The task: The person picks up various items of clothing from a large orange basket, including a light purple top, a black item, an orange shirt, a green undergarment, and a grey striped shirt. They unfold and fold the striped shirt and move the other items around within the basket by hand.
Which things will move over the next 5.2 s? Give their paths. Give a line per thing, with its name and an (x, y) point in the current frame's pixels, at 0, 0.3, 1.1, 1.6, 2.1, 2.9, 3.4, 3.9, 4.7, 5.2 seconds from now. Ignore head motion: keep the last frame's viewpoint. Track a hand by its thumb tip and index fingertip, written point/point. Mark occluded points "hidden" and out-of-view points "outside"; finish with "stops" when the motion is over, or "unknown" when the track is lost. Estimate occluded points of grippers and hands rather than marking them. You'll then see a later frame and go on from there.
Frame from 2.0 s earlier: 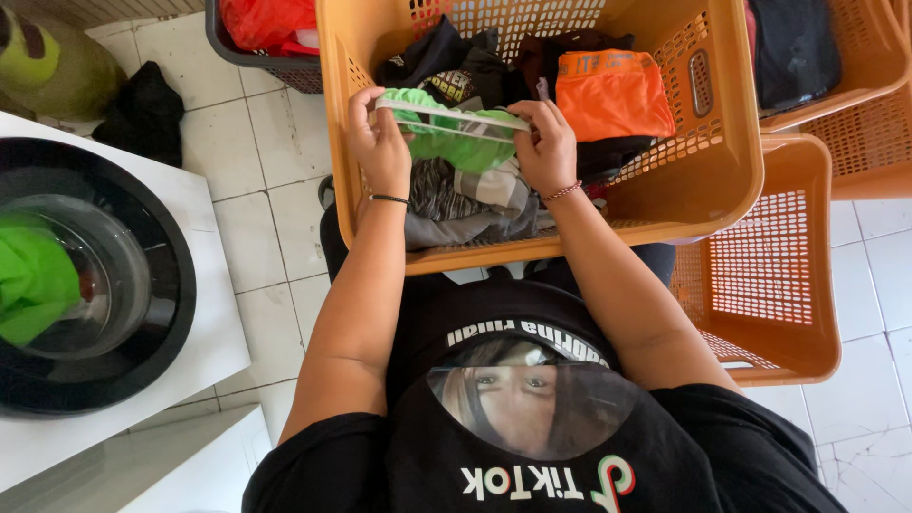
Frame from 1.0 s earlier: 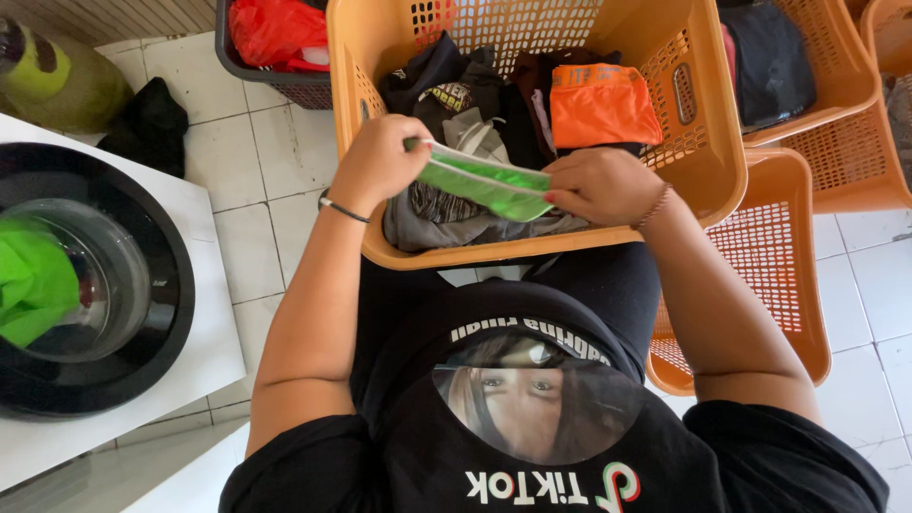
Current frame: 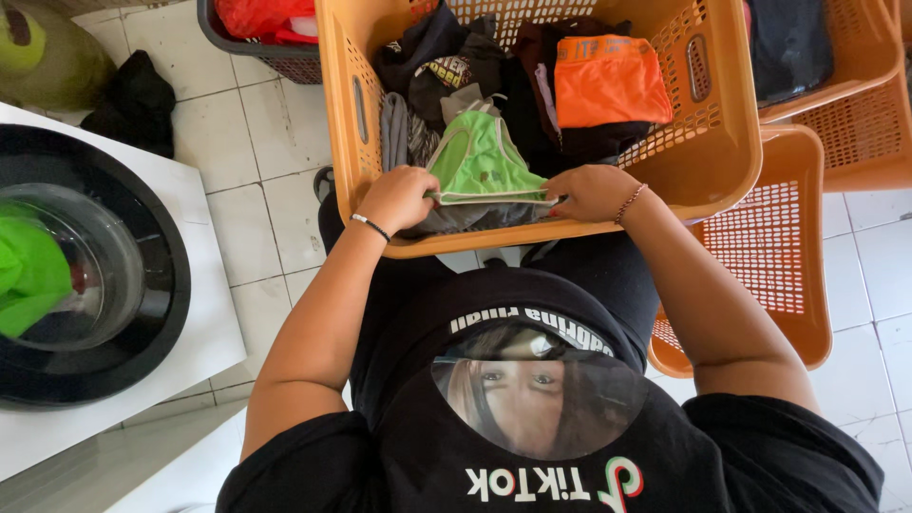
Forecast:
green underwear: (480, 162) (474, 147) (480, 129) (483, 132) (485, 130) (506, 88) (702, 28) (630, 82) (639, 92) (639, 92)
grey and white striped shirt: (465, 103) (465, 103) (465, 103) (465, 103) (465, 103) (465, 103) (465, 103) (489, 135) (483, 132) (504, 76)
left hand: (430, 200)/(435, 200) (437, 149)/(432, 146) (427, 103)/(426, 103) (464, 173)/(477, 129) (469, 162)/(474, 122) (522, 133)/(534, 84) (502, 166)/(490, 125) (485, 169)/(479, 144) (468, 161)/(446, 116) (398, 99)/(431, 96)
right hand: (552, 212)/(549, 198) (543, 174)/(549, 162) (526, 119)/(527, 91) (491, 160)/(503, 123) (488, 155)/(506, 121) (540, 64)/(510, 65) (674, 50)/(700, 23) (585, 100)/(632, 83) (513, 162)/(505, 149) (585, 84)/(544, 70)

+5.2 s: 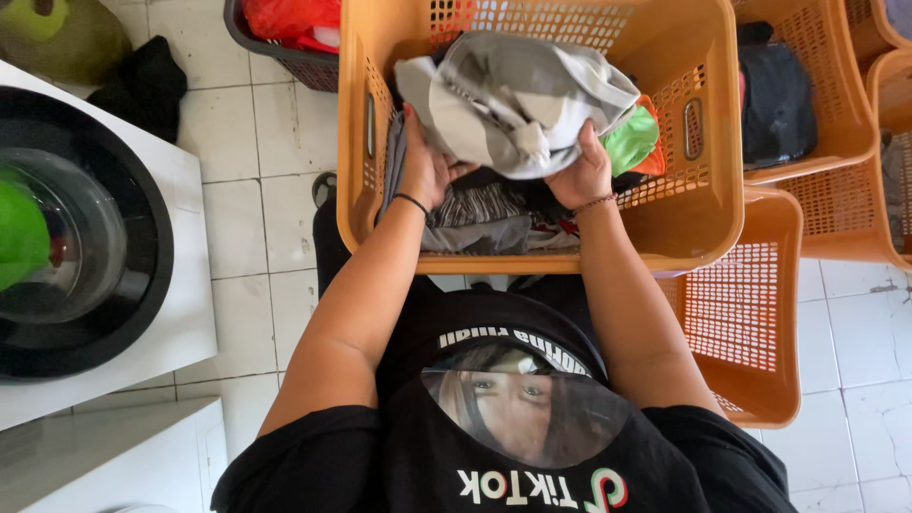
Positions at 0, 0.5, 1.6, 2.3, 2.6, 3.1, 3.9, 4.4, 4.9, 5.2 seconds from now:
grey and white striped shirt: (516, 105) (517, 126) (569, 225) (595, 163) (657, 226) (625, 198) (693, 188) (812, 240) (801, 235) (765, 236)
left hand: (413, 113)/(444, 115) (417, 115)/(381, 99) (514, 112)/(515, 107) outside (519, 39)/(550, 12) (508, 173)/(515, 154) (560, 190)/(560, 176) (524, 220)/(525, 212) (482, 195)/(471, 167) (424, 201)/(427, 185)
right hand: (590, 123)/(554, 105) (554, 141)/(547, 126) (530, 158)/(527, 126) (724, 190)/(772, 189) (592, 202)/(624, 117) (616, 127)/(598, 118) (544, 214)/(552, 168) (729, 173)/(712, 148) (826, 178)/(831, 149) outside

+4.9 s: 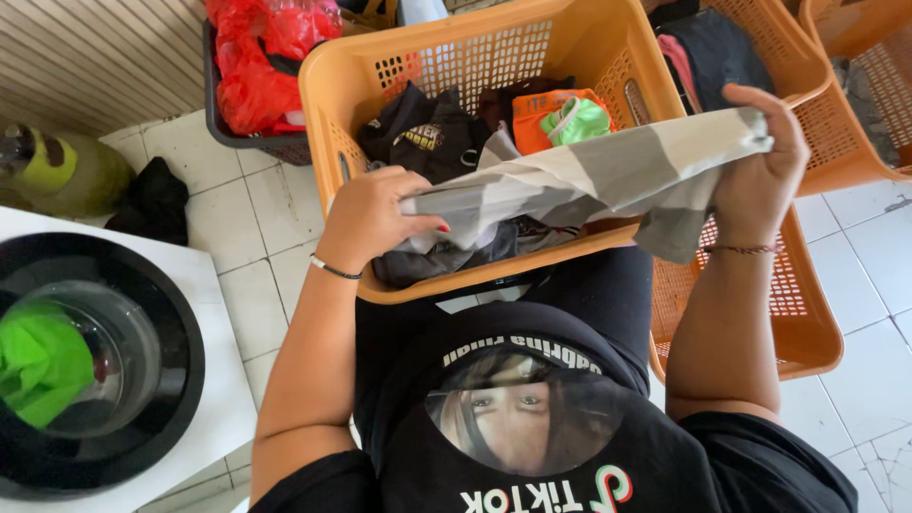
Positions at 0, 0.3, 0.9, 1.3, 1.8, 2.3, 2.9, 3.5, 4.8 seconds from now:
grey and white striped shirt: (570, 182) (587, 193) (465, 135) (399, 48) (430, 204) (435, 219) (434, 205) (417, 216) (339, 64)
left hand: (438, 218)/(422, 195) (391, 237)/(390, 222) (238, 98)/(217, 114) (32, 124)/(14, 113) (321, 347)/(310, 340) (340, 383)/(328, 375) (318, 216)/(332, 214) (311, 279)/(299, 284) (189, 134)/(156, 116)
right hand: (741, 118)/(734, 92) (834, 150)/(831, 135) (700, 5)/outside (794, 25)/(778, 4) (624, 229)/(606, 214) (653, 226)/(634, 221) (543, 166)/(529, 169) (405, 159)/(392, 142) (511, 24)/outside

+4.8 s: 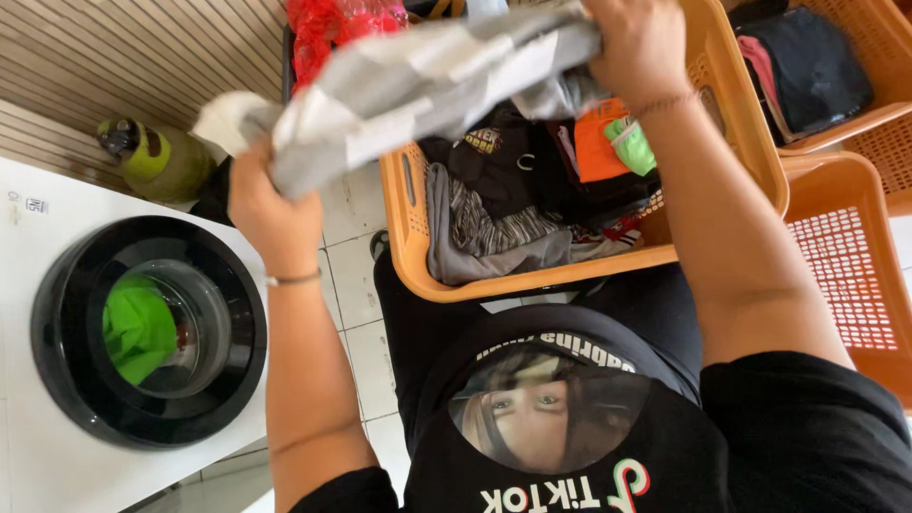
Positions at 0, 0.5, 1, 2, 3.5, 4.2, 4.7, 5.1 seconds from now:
grey and white striped shirt: (435, 88) (496, 169) (504, 58) (522, 203) (513, 215) (492, 211) (462, 77) (514, 189)
left hand: (300, 155)/(275, 139) (347, 219)/(329, 202) (274, 211)/(247, 185) (388, 352)/(401, 336) (403, 355)/(399, 345) (244, 288)/(233, 278) (155, 234)/(145, 226) (400, 360)/(403, 353)
right hand: (605, 43)/(593, 16) (675, 68)/(657, 62) outside (732, 206)/(724, 196) (647, 215)/(634, 208) (682, 232)/(685, 208) outside (761, 180)/(728, 166)

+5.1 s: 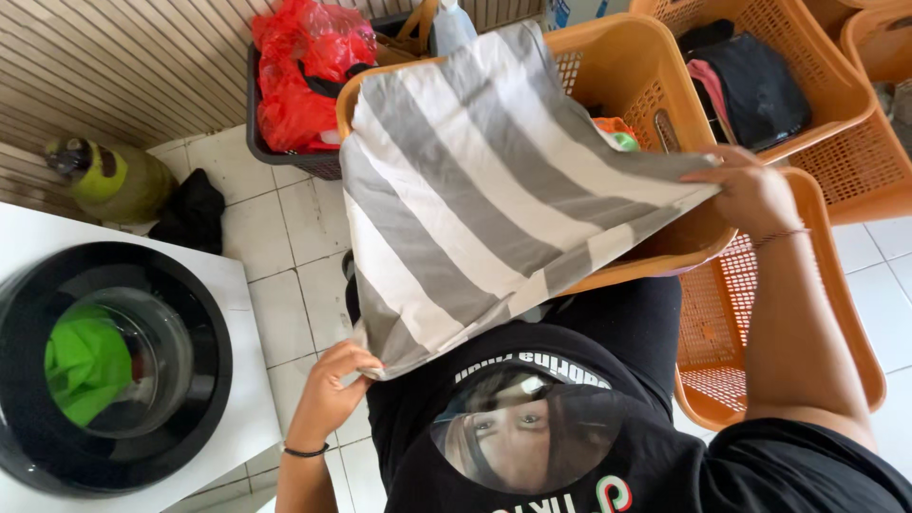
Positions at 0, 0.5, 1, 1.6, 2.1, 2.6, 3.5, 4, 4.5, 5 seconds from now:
grey and white striped shirt: (484, 200) (498, 236) (483, 234) (472, 241) (471, 225) (460, 225) (492, 224) (490, 239) (498, 231) (489, 240)
left hand: (373, 377)/(376, 370) (376, 401)/(376, 392) (369, 363)/(370, 357) (339, 259)/(343, 245) (344, 253)/(346, 243) (308, 263)/(302, 259) (317, 342)/(321, 324) (352, 312)/(344, 294) (338, 330)/(342, 325) (362, 288)/(326, 253)
right hand: (720, 189)/(690, 175) (711, 187)/(692, 179) (622, 112)/(615, 109) (516, 133)/(516, 129) (512, 111)/(527, 107) (515, 78)/(519, 74) (622, 129)/(614, 126) (498, 212)/(484, 198) (573, 254)/(561, 255) (505, 319)/(489, 271)

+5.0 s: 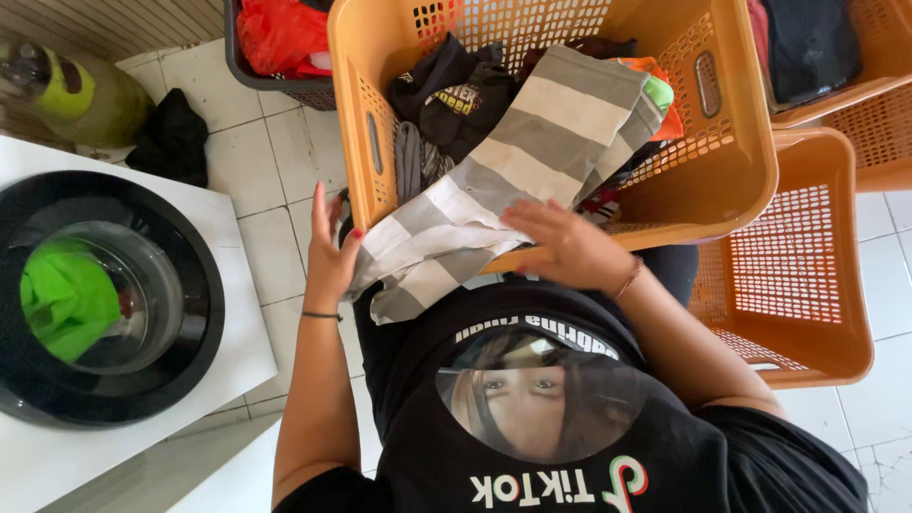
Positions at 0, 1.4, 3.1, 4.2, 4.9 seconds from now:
grey and white striped shirt: (506, 185) (538, 153) (502, 30) (470, 165) (470, 168)
left hand: (367, 231)/(328, 191) (426, 116)/(447, 104) outside (429, 257)/(422, 256) (435, 253)/(432, 242)
right hand: (519, 270)/(505, 218) (527, 197)/(500, 186) unknown

